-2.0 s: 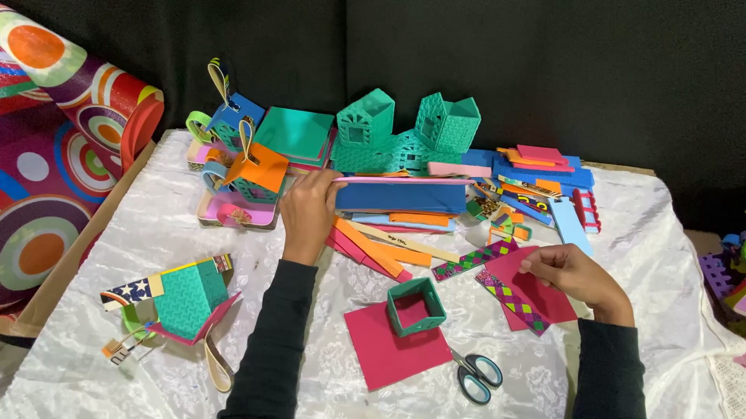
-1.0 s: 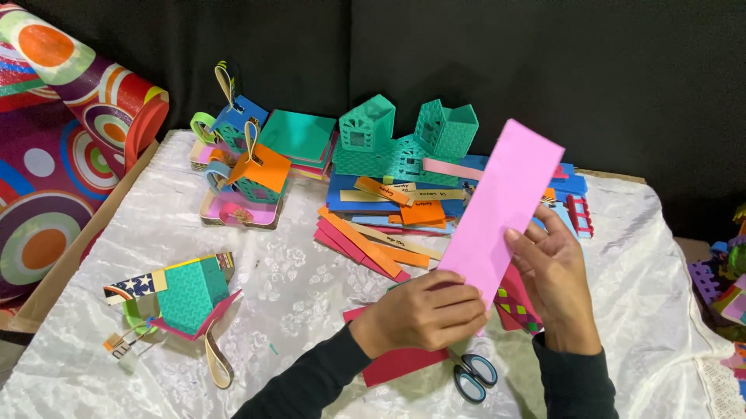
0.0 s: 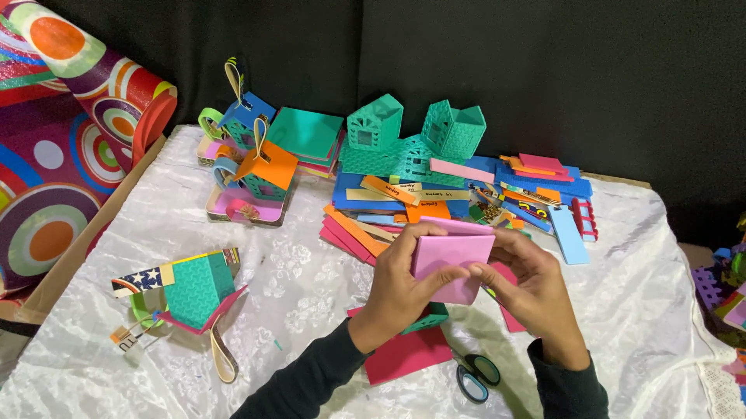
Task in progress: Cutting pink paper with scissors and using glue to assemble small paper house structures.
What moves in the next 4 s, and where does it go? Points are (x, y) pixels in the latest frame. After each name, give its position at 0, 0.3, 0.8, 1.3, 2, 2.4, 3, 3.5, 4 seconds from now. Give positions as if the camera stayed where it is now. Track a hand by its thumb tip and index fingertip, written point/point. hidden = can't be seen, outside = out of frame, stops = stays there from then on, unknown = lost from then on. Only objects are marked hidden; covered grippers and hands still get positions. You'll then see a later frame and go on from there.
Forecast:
pink foam sheet: (452, 263) (462, 267) (457, 274) (464, 273) (467, 278) (480, 292) (477, 293) (469, 294) (474, 266)
left hand: (465, 272)/(441, 231) (455, 267)/(446, 239) (450, 265)/(440, 235) (440, 262)/(429, 261) (448, 261)/(438, 229) (464, 286)/(460, 271) (453, 278)/(464, 262) (457, 278)/(458, 260) (438, 256)/(435, 244)
right hand: (471, 271)/(477, 233) (483, 272)/(489, 240) (479, 267)/(490, 235) (492, 263)/(501, 233) (490, 270)/(504, 240) (495, 289)/(498, 269) (480, 282)/(482, 264) (483, 276)/(469, 260) (484, 276)/(492, 250)

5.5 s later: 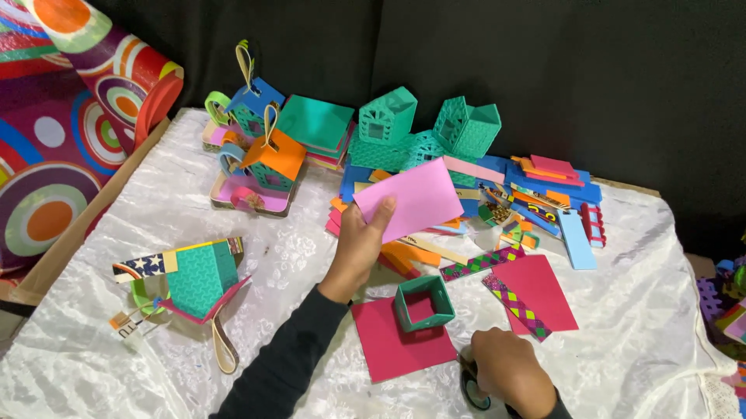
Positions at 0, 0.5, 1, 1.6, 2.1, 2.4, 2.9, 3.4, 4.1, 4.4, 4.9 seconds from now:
pink foam sheet: (410, 199) (425, 206) (455, 235) (449, 274) (416, 260) (411, 256) (420, 265) (416, 266) (414, 276) (408, 272) (416, 282)
black and blue scissors: (472, 384) (578, 296) (530, 260) (503, 286) (491, 292) (486, 317) (480, 324) (473, 325) (469, 333) stops
left hand: (393, 198)/(393, 189) (405, 210)/(411, 198) (433, 235)/(440, 221) (458, 267)/(456, 249) (417, 239)/(420, 235) (412, 234)/(420, 229) (424, 253)/(432, 243) (416, 257)/(423, 252) (406, 262)/(427, 262) (408, 263)/(423, 262) (403, 268)/(427, 272)
right hand: (486, 392)/(484, 360) (580, 318)/(570, 278) (493, 260)/(517, 230) (477, 288)/(491, 282) (523, 317)/(463, 277) (524, 356)/(474, 304) (496, 351)/(465, 309) (497, 353)/(463, 317) (492, 365)/(461, 321) (449, 342)/(461, 321) (448, 338)/(464, 324)

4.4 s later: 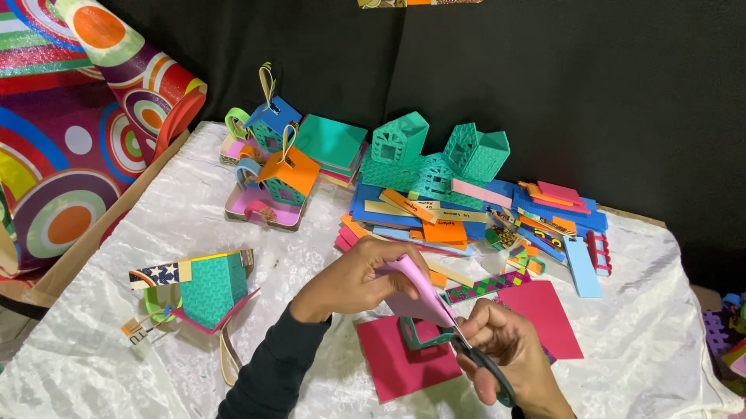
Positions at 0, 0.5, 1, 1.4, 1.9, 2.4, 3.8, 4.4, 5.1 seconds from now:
pink foam sheet: (417, 292) (426, 302) (435, 311) (443, 315) (446, 316) (452, 321) (463, 325) (463, 292) (488, 272)
black and blue scissors: (473, 353) (472, 354) (476, 357) (481, 358) (482, 359) (485, 360) (490, 355) (509, 308) (547, 272)
left hand: (418, 283)/(433, 283) (413, 288)/(437, 294) (427, 295)/(441, 307) (420, 297)/(441, 306) (423, 300)/(443, 308) (432, 309)/(444, 315) (451, 322)/(454, 315) (461, 276)/(459, 277) (353, 228)/(355, 226)
right hand: (456, 365)/(468, 344) (454, 361)/(470, 346) (452, 363)/(473, 345) (473, 380)/(474, 339) (470, 377)/(477, 342) (452, 392)/(484, 338) (461, 386)/(504, 338) (472, 302)/(520, 284) (513, 272)/(529, 251)

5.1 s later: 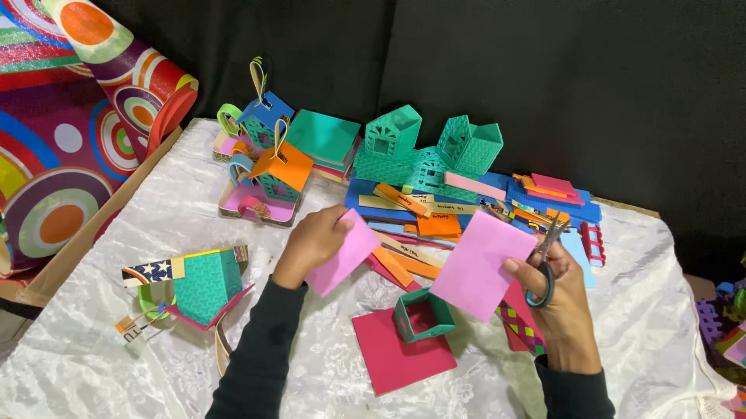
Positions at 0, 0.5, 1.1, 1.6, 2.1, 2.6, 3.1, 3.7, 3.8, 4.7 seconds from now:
pink foam sheet: (483, 264) (480, 242) (425, 209) (459, 265) (474, 283) (473, 288) (466, 292) (464, 291) (463, 290) (476, 295)
pink foam rectangle: (344, 251) (327, 254) stops
black and blue scissors: (541, 263) (540, 267) (486, 279) (503, 275) (508, 288) (502, 300) (495, 301) (508, 293) (506, 293) (514, 307)
left hand: (348, 223)/(350, 221) (439, 261)/(435, 252) (414, 223)/(413, 201) (448, 269)/(438, 261) (453, 291)/(437, 307) (453, 289)/(446, 310) (458, 285)/(435, 313) (456, 284)/(440, 306) (455, 283)/(440, 303) (482, 300)/(465, 278)
right hand: (507, 264)/(523, 243) (503, 247)/(534, 241) (456, 298)/(484, 270) (480, 288)/(473, 250) (468, 292)/(491, 262) (464, 300)/(492, 262) (458, 315)/(488, 262) (469, 300)/(471, 266) (468, 296)/(473, 267) (477, 309)/(492, 284)

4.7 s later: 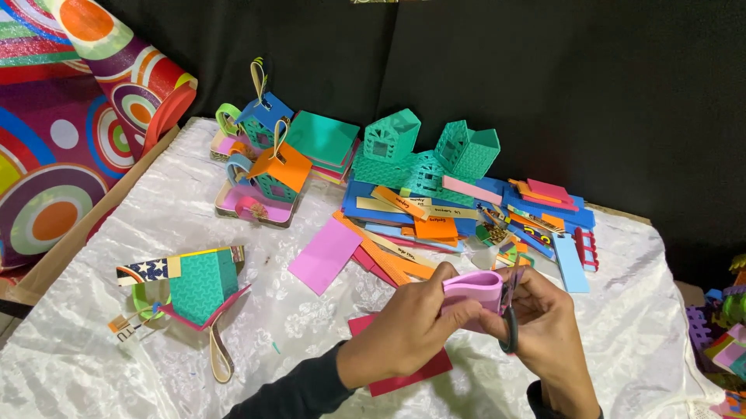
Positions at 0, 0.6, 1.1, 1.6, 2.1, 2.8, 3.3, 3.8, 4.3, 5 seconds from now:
pink foam sheet: (472, 298) (462, 294) (447, 267) (414, 231) (439, 257) (429, 259) (430, 265) (432, 271) (440, 280) (443, 286)
black and blue scissors: (509, 311) (496, 288) (485, 271) (481, 314) (481, 324) (473, 327) (474, 334) (473, 336) (478, 339) (480, 338)
left hand: (479, 303)/(462, 281) (461, 291)/(482, 249) (448, 264)/(447, 240) (401, 225)/(413, 212) (430, 251)/(444, 246) (427, 254)/(441, 250) (428, 259)/(440, 245) (433, 265)/(444, 256) (441, 275)/(457, 257) (435, 281)/(459, 281)
right hand: (474, 312)/(488, 287) (461, 316)/(472, 277) (454, 284)/(485, 277) (519, 343)/(443, 329) (515, 357)/(443, 334) (491, 357)/(449, 350) (491, 364)/(459, 350) (479, 364)/(456, 354) (479, 363)/(457, 352) (480, 354)/(462, 349)

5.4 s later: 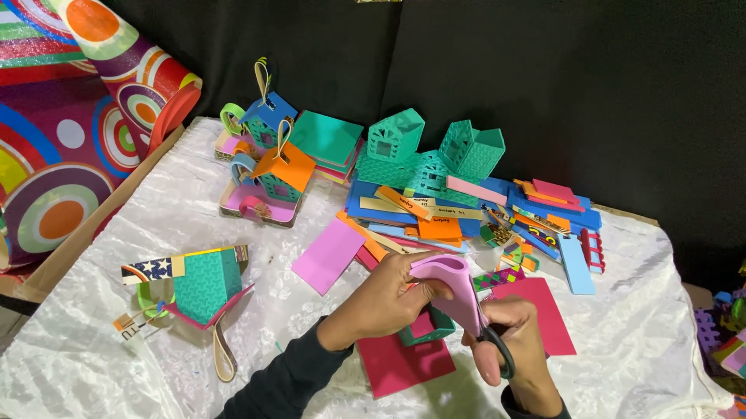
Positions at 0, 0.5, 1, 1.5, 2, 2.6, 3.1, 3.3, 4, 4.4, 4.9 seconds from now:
pink foam sheet: (450, 289) (453, 287) (451, 282) (448, 282) (428, 246) (424, 266) (436, 295) (447, 293) (495, 314) (494, 320) (494, 320)
small pink foam piece: hidden hidden hidden hidden hidden hidden hidden hidden (398, 250) (387, 260) (380, 253)
black and blue scissors: (487, 334) (491, 325) (487, 318) (487, 314) (497, 312) (467, 324) stops
green paper house frame: (425, 325) (425, 325) (425, 325) (425, 325) (425, 325) (425, 325) (425, 325) (425, 325) (425, 325) (425, 325) (434, 295)
clear glue bottle: (485, 251) (485, 251) (485, 251) (485, 251) (485, 251) (485, 251) (485, 251) (485, 251) (485, 251) (483, 254) (507, 253)
left hand: (435, 284)/(466, 272) (447, 284)/(469, 271) (452, 281)/(461, 263) (450, 279)/(465, 263) (434, 250)/(436, 238) (429, 256)/(433, 276) (452, 278)/(447, 277) (452, 266)/(449, 276) (410, 236)/(373, 245) (394, 303)/(388, 250) (411, 319)/(433, 271)
right hand: (481, 354)/(468, 345) (479, 336)/(481, 336) (494, 336)/(475, 326) (499, 329)/(477, 330) (477, 342)/(514, 329) (480, 308)/(500, 315) (437, 329)/(441, 260) (450, 328)/(452, 258) (499, 356)/(496, 290) (477, 263)/(496, 245) (500, 255)/(507, 249)

